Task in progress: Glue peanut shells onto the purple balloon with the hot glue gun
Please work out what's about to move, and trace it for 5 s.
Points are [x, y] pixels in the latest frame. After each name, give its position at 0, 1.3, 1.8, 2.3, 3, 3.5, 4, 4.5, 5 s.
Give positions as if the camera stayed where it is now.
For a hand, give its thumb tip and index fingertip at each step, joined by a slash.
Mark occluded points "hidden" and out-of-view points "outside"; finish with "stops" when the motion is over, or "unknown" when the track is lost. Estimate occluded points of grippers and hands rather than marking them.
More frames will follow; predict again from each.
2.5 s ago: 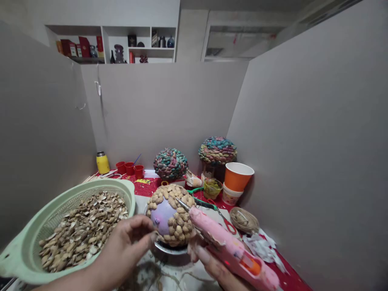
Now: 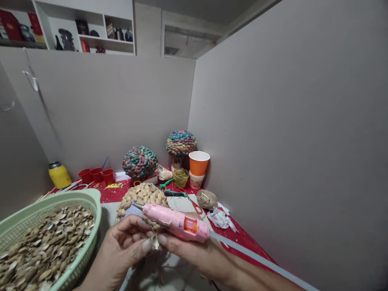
pink hot glue gun: [175, 222] [172, 225] [189, 215] [181, 262] [179, 274] [179, 274] [179, 273] [179, 271] [180, 270]
peanut shell: [155, 242] [156, 239] [136, 229] [136, 235] [136, 244] stops
left hand: [150, 241]/[147, 231] [154, 242]/[148, 237] [135, 230]/[129, 229] unknown
right hand: [159, 239]/[156, 238] [158, 237]/[159, 240] [173, 228]/[167, 219] [187, 280]/[174, 272] outside/[182, 285] outside/[187, 284] outside/[187, 286] [172, 284]/[184, 285] [172, 283]/[186, 282]

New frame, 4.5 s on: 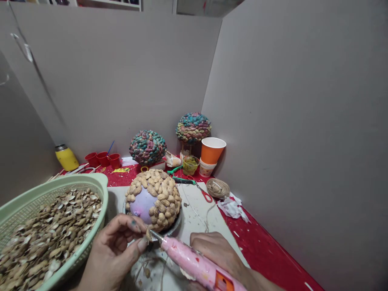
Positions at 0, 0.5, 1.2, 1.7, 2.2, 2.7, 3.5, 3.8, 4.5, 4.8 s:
pink hot glue gun: [196, 266] [197, 264] [196, 265] [196, 266] [197, 268] [197, 269] [219, 229] [225, 219] [203, 228] [201, 230]
peanut shell: [149, 234] [148, 234] [146, 231] [145, 229] [147, 230] [148, 232] [138, 221] [124, 209] [122, 207] [124, 213]
left hand: [144, 238]/[136, 234] [143, 236]/[134, 232] [143, 234]/[131, 229] [141, 232]/[131, 226] [144, 234]/[134, 227] [145, 234]/[136, 227] [131, 225]/[121, 221] [122, 213]/[112, 210] [120, 213]/[113, 211] [124, 217]/[116, 214]
right hand: [191, 283]/[201, 279] [190, 282]/[202, 275] [186, 285]/[200, 274] [183, 276]/[203, 274] [186, 283]/[205, 276] [186, 282]/[209, 277] unknown

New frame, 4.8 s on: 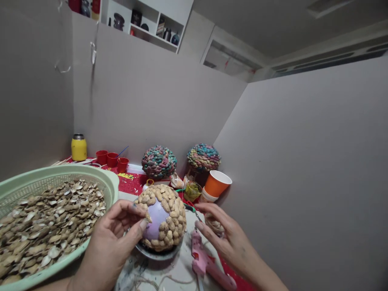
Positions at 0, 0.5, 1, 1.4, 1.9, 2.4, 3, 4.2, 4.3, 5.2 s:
peanut shell: [148, 217] [157, 207] [164, 206] [164, 208] [162, 209] [163, 209] [164, 209] [162, 210] [162, 210] [163, 214]
left hand: [148, 221]/[139, 216] [160, 209]/[152, 204] [168, 207]/[162, 205] [163, 209]/[164, 208] [156, 212]/[159, 213] [157, 211]/[158, 213] [157, 211]/[159, 212] [152, 204]/[154, 207] [150, 199]/[152, 196] [163, 192]/[166, 190]
right hand: [199, 222]/[194, 210] [172, 195]/[164, 186] [173, 196]/[165, 186] [174, 197]/[166, 186] [174, 199]/[166, 187] [176, 198]/[167, 187] [175, 200]/[167, 188] [174, 201]/[167, 189] [175, 201]/[167, 189] [171, 221]/[166, 220]

